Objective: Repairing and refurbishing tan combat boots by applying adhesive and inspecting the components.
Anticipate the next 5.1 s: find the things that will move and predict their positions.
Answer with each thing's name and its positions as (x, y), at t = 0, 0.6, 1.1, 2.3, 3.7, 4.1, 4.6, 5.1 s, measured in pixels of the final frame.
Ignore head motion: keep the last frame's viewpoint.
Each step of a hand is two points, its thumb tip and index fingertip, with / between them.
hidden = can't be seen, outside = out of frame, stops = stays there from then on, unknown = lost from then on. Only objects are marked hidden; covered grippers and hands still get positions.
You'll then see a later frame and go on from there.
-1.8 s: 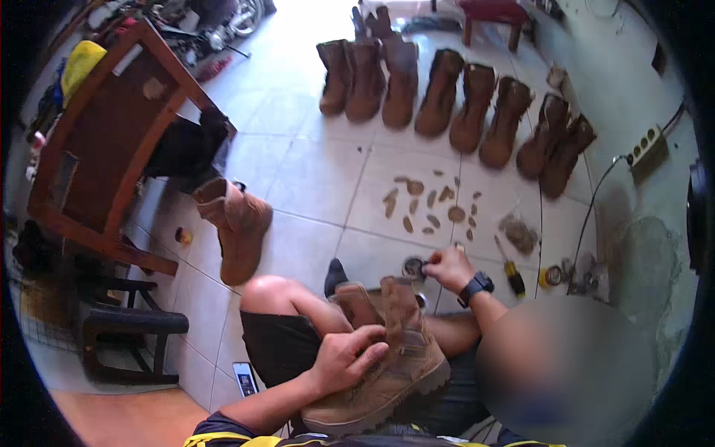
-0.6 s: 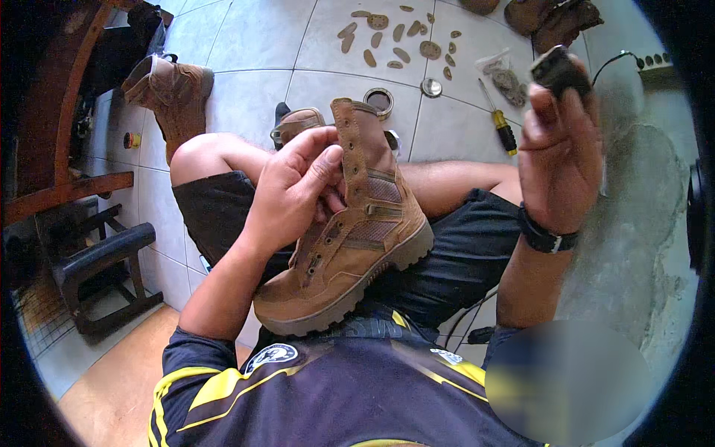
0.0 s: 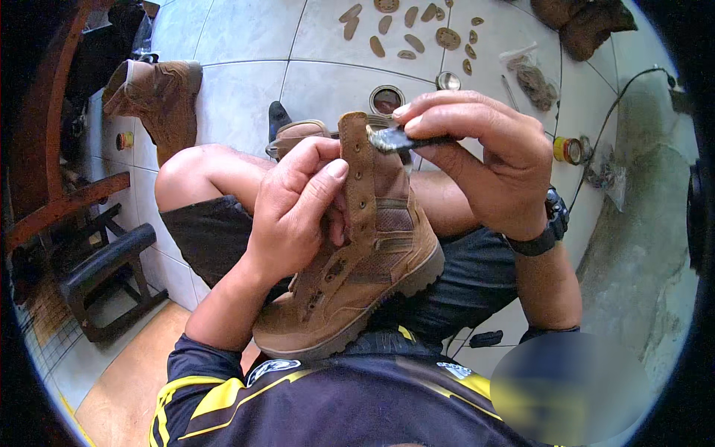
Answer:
tan combat boot: (360, 263) (351, 231) (357, 225) stops
black rubber glue spreader: (408, 139) (393, 114) (376, 135) (378, 133) (381, 126) (375, 135) (372, 146) (378, 175)
left hand: (339, 161)/(356, 156) (337, 131)/(354, 140) (338, 131)/(356, 147) (346, 133)/(361, 146) (337, 129)/(353, 140) stops
right hand: (423, 144)/(414, 124) (413, 127)/(400, 103) (404, 145)/(390, 131) (415, 153)/(393, 127) (399, 127)/(397, 109) (384, 133)/(387, 118) (397, 164)/(393, 145) (403, 181)/(396, 164)

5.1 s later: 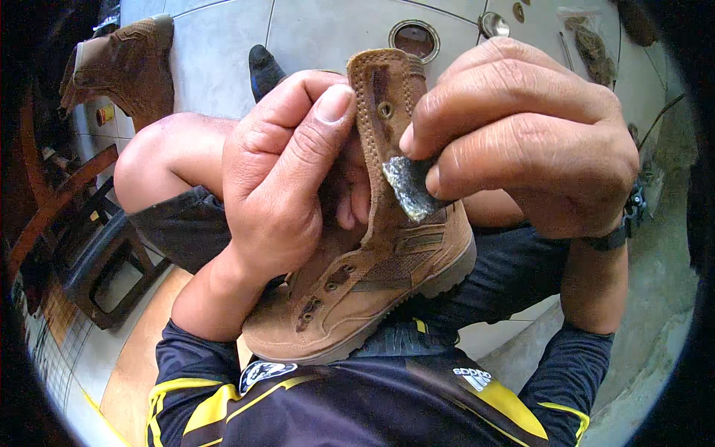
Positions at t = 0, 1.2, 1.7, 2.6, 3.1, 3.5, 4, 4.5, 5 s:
tan combat boot: (378, 266) (377, 258) (356, 274) (343, 273) (345, 277) (346, 279) (345, 277) (347, 271) (345, 270)
black rubber glue spreader: (417, 187) hidden (406, 209) (377, 202) (390, 191) (388, 199) (378, 220) (370, 206) (372, 213)
left hand: (330, 88)/(369, 100) (328, 133)/(348, 114) (321, 172)/(341, 179) (314, 164)/(332, 169) (306, 159)/(327, 162) (305, 168)/(325, 165) (306, 154)/(329, 157) (319, 155)/(337, 165) (308, 153)/(329, 154)

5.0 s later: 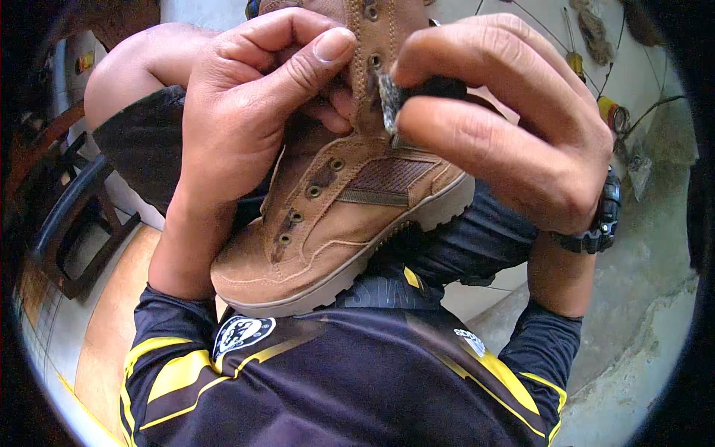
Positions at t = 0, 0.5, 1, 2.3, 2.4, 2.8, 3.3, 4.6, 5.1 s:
tan combat boot: (349, 184) (348, 184) (349, 182) (340, 193) (347, 192) (350, 190) (355, 189) (382, 222) (390, 10)
black rubber glue spreader: (402, 95) (395, 112) (396, 122) (394, 105) (400, 99) (405, 89) (656, 96) (657, 263) hidden
left hand: (323, 34)/(344, 44) (330, 32)/(346, 48) (332, 33)/(348, 51) (340, 44)/(359, 54) (341, 45)/(360, 56) (347, 45)/(364, 57) (349, 52)/(366, 67) (138, 263)/(154, 165) unknown
right hand: (440, 149)/(417, 102) (437, 172)/(399, 126) (435, 171)/(401, 131) (446, 147)/(426, 119) (445, 139)/(426, 110) (449, 112)/(429, 96) (644, 112)/(644, 83) (645, 281)/(666, 237) (638, 389)/(656, 367)

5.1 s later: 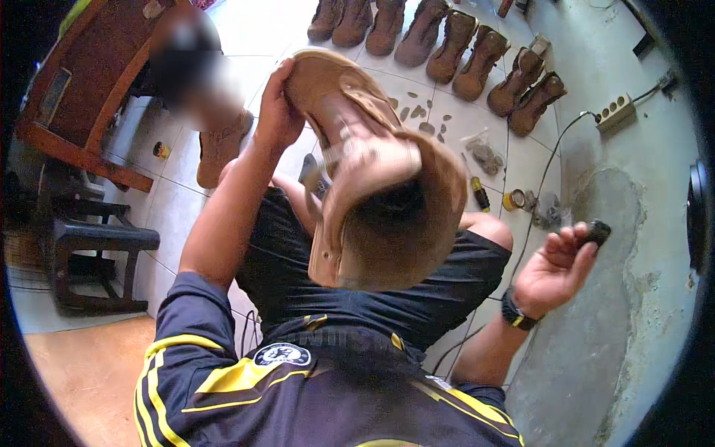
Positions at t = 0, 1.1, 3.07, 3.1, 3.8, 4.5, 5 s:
tan combat boot: (374, 173) (388, 226) (386, 211) (386, 212) (380, 216) stops
black rubber glue spreader: (595, 234) (447, 206) (428, 181) (429, 180) (413, 193) (416, 198) (420, 192)
left hand: (292, 62)/(319, 57) (401, 162)/(422, 127) (409, 189)/(421, 131) stops
right hand: (592, 251)/(587, 232) (445, 208)/(448, 198) (421, 183)/(430, 174) (422, 183)/(431, 173) (411, 197)/(415, 181) (416, 202)/(416, 186) (422, 197)/(420, 184)

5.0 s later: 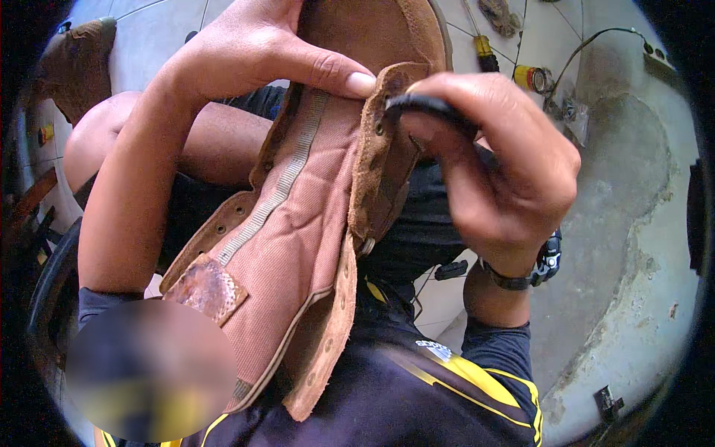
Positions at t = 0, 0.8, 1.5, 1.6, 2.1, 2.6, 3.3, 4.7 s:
tan combat boot: (336, 179) (347, 181) (349, 170) (352, 172) (355, 176) (347, 172) (355, 182) (332, 185)
black rubber glue spreader: (427, 110) (489, 84) (608, 136) (632, 174) (396, 168) (377, 176) (388, 186) (381, 193)
right hand: (427, 116)/(430, 93) (480, 97)/(493, 62) (637, 151)/(609, 76) (644, 191)/(630, 118) (433, 201)/(428, 170) (418, 218)/(409, 183) (429, 200)/(415, 179) (428, 211)/(412, 185)

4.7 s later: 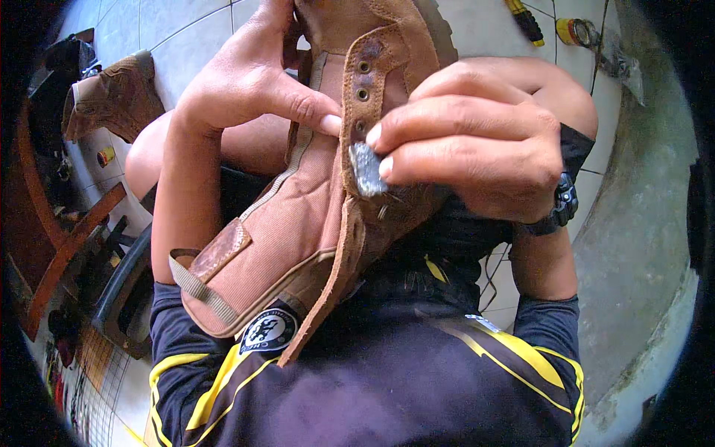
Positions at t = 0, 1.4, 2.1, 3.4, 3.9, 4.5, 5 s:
tan combat boot: (335, 168) (327, 169) (336, 176) (298, 140) (283, 126) (273, 126) (272, 147)
black rubber glue spreader: (370, 169) (365, 180) (548, 57) (386, 32) outside outside outside
left hand: (341, 133)/outside (342, 127)/outside (320, 142)/outside (243, 215)/(252, 194) (230, 207)/(250, 193) (228, 209)/(245, 190) (222, 260)/(220, 209)
right hand: (426, 182)/(402, 157) (410, 180)/(396, 167) (521, 82)/(520, 41) (386, 42)/(384, 26) outside outside outside

